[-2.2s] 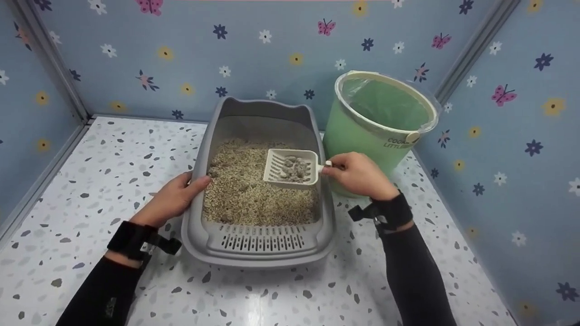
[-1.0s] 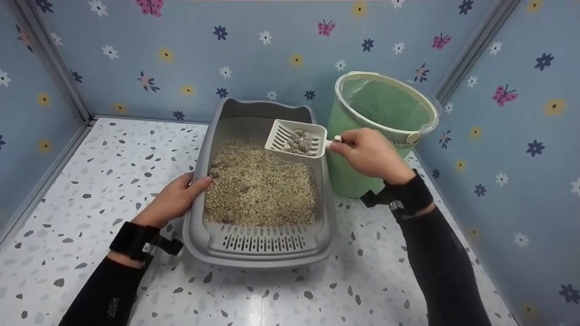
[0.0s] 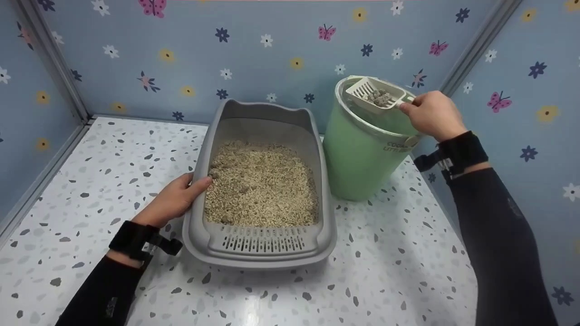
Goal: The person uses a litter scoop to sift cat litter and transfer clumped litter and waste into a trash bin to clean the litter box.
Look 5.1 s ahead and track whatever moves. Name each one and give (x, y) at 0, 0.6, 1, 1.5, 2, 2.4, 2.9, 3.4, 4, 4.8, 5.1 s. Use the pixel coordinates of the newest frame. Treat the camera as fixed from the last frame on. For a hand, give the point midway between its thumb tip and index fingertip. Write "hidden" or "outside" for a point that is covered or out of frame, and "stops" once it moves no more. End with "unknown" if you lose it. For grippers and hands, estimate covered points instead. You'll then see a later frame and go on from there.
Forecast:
white slotted litter scoop: (379, 96) (381, 98) (383, 94) (383, 93) (317, 94) (256, 134) (233, 149) (221, 158) (244, 174) (225, 170) (251, 175)
bunch of gray litter clumps: (381, 99) (379, 102) (380, 111) hidden hidden hidden hidden hidden hidden hidden hidden
right hand: (396, 110) (397, 112) (407, 108) (409, 104) (341, 106) (280, 133) (246, 148) (236, 154) (260, 163) (242, 157) (267, 159)

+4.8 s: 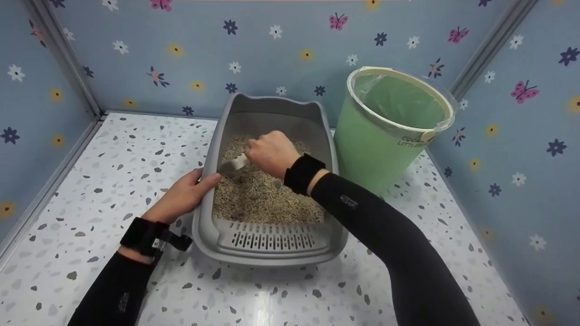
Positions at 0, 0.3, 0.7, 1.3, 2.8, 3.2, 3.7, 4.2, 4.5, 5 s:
white slotted litter scoop: (234, 165) (260, 170) (246, 164) (252, 178) (282, 160) (296, 165) (293, 162) (300, 169) (298, 175) (278, 194)
right hand: (251, 151) (276, 154) (264, 151) (273, 160) (297, 143) (306, 144) (295, 137) (303, 140) (304, 161) (287, 184)

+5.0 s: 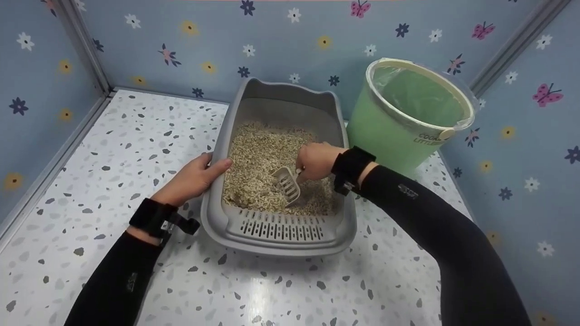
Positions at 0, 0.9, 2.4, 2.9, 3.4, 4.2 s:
white slotted litter scoop: (287, 184) (258, 191) (275, 157) (291, 170) (267, 181) (250, 180)
right hand: (297, 174) (273, 188) (302, 154) (311, 158) (284, 172) (272, 179)

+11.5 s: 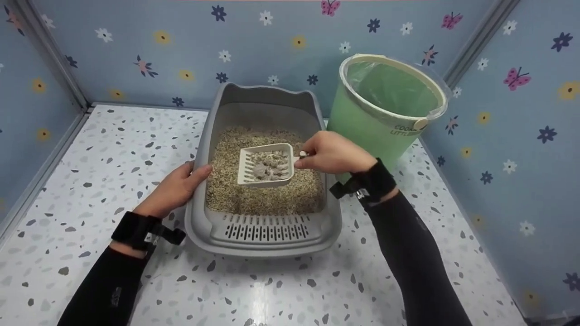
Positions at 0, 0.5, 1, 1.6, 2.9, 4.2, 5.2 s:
white slotted litter scoop: hidden hidden (274, 166) (287, 163) (386, 75) (384, 83) (339, 78)
bunch of gray litter clumps: hidden hidden (268, 168) (280, 163) (384, 75) hidden hidden

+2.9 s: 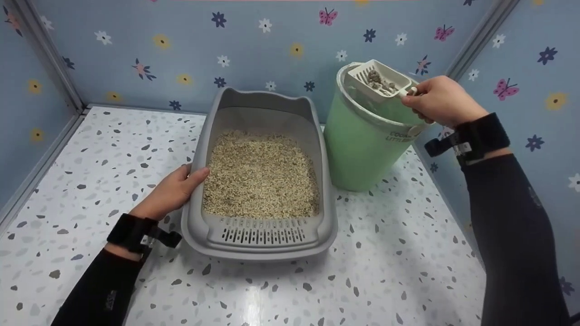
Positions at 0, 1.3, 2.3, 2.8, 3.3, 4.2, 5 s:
white slotted litter scoop: (382, 82) (380, 91) (336, 84) (281, 137) (260, 162) (260, 173) (263, 174)
left hand: (198, 162) (196, 161) (197, 161) (199, 163) (197, 162) (198, 162) (201, 176)
right hand: (398, 104) (404, 100) (359, 100) (305, 146) (283, 165) (272, 183) (325, 172)

